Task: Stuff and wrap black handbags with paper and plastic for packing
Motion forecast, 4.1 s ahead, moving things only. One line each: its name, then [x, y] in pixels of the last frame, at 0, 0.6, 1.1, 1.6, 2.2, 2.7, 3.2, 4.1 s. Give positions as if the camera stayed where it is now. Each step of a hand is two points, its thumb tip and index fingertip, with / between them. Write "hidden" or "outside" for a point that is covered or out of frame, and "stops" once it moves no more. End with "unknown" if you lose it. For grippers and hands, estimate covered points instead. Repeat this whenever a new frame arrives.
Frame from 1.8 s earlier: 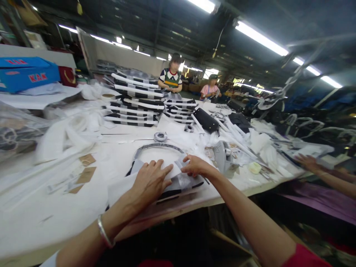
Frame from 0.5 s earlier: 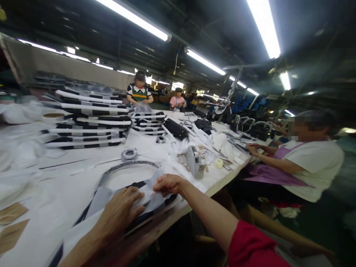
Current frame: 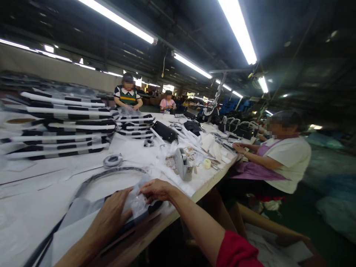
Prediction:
black handbag with wrapped handle: [114, 217] [116, 213] [111, 222] [117, 212] [116, 215] [118, 213] [118, 215] [105, 228]
white foam sheet: [100, 222] [103, 220] [115, 216] [118, 209] [120, 209] [124, 208] [123, 210] [113, 217]
left hand: [129, 207]/[132, 192] [127, 207]/[131, 191] [129, 212]/[133, 195] [126, 214]/[135, 196] [128, 214]/[136, 197] [126, 216]/[136, 198] [125, 220]/[136, 198] [64, 238]/[73, 231]
right hand: [139, 195]/[139, 194] [144, 198]/[146, 198] [147, 194]/[150, 193] [151, 195]/[155, 194] [151, 198]/[157, 187] [153, 194]/[158, 191] [144, 188]/[147, 184] [91, 218]/[94, 213]

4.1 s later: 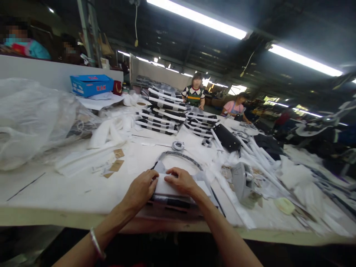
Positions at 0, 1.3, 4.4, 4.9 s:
black handbag with wrapped handle: [175, 191] [179, 187] [179, 180] [178, 181]
white foam sheet: [178, 186] [185, 183] [181, 183] [182, 185]
left hand: [155, 179]/[158, 178] [168, 187]/[168, 169] unknown
right hand: [167, 177]/[167, 174] [180, 171]/[180, 168] [164, 183]/[161, 180] [165, 182]/[163, 181]

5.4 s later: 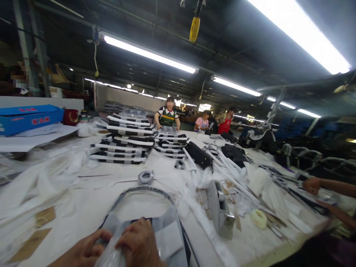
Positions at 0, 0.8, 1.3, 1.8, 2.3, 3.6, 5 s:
black handbag with wrapped handle: [142, 239] [135, 257] [133, 258] [131, 259] [132, 255] [133, 258] [136, 244]
right hand: [119, 249]/[115, 248] [128, 242]/[123, 242] [119, 263]/[129, 246] [116, 259]/[122, 255] outside outside outside

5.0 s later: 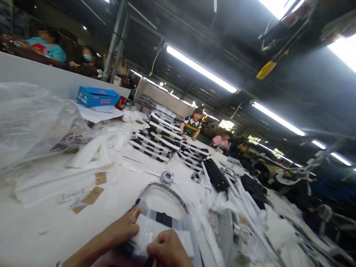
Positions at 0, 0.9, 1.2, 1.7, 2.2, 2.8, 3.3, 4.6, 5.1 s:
left hand: [134, 234]/[141, 222] outside/[171, 230] outside/[171, 231] outside/[167, 242] outside/[177, 247] outside/[179, 253] [158, 254]/[165, 222] [148, 220]/[153, 209] [142, 218]/[148, 204]
right hand: [150, 256]/[151, 259] [179, 245]/[180, 228] [175, 250]/[178, 232] outside/[176, 246] outside/[184, 252] [198, 259]/[192, 251] [181, 256]/[181, 240] [182, 226]/[183, 218] [183, 227]/[184, 219]

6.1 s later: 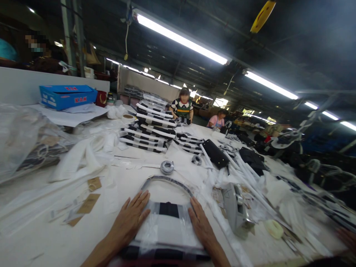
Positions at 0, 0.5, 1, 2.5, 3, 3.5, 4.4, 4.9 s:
black handbag with wrapped handle: [167, 228] [167, 229] [167, 233] [151, 201] stops
brown hang tag with string and clear packet: [89, 203] [89, 203] [89, 203] [88, 191] [137, 175] [136, 171] [146, 180] [144, 184]
left hand: [146, 210]/[150, 196] [145, 208]/[147, 195] [140, 210]/[141, 196] [94, 195]/[88, 197] [140, 171]/[137, 172] [139, 167]/[138, 169] [151, 177]/[151, 175] [150, 178]/[150, 176]
right hand: [189, 209]/[191, 199] [188, 212]/[191, 199] [182, 195]/[183, 183] [157, 222]/[157, 208] [136, 189]/[138, 179] [145, 175]/[144, 178] [151, 176]/[150, 177] [152, 176]/[152, 177]

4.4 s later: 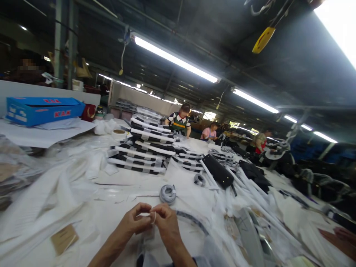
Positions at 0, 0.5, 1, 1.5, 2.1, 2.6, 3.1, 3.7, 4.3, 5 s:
brown hang tag with string and clear packet: [145, 221] [142, 228] [142, 227] [143, 226] [134, 260] [133, 259] [138, 250] hidden hidden hidden
left hand: [152, 217]/[150, 211] [151, 217]/[149, 212] [150, 217]/[148, 212] [151, 216]/[149, 211] [153, 217]/[154, 213] [152, 219]/[154, 209] [145, 215]/[150, 203] [141, 211]/[147, 201] [155, 214]/[155, 220] [147, 218]/[149, 223]
right hand: [152, 214]/[151, 215] [153, 213]/[153, 214] [149, 221]/[151, 217] [150, 219]/[151, 220] [156, 215]/[152, 215] [158, 213]/[155, 214] [158, 214]/[154, 209] [167, 203]/[166, 206] [160, 209]/[161, 211] [158, 211]/[162, 213]

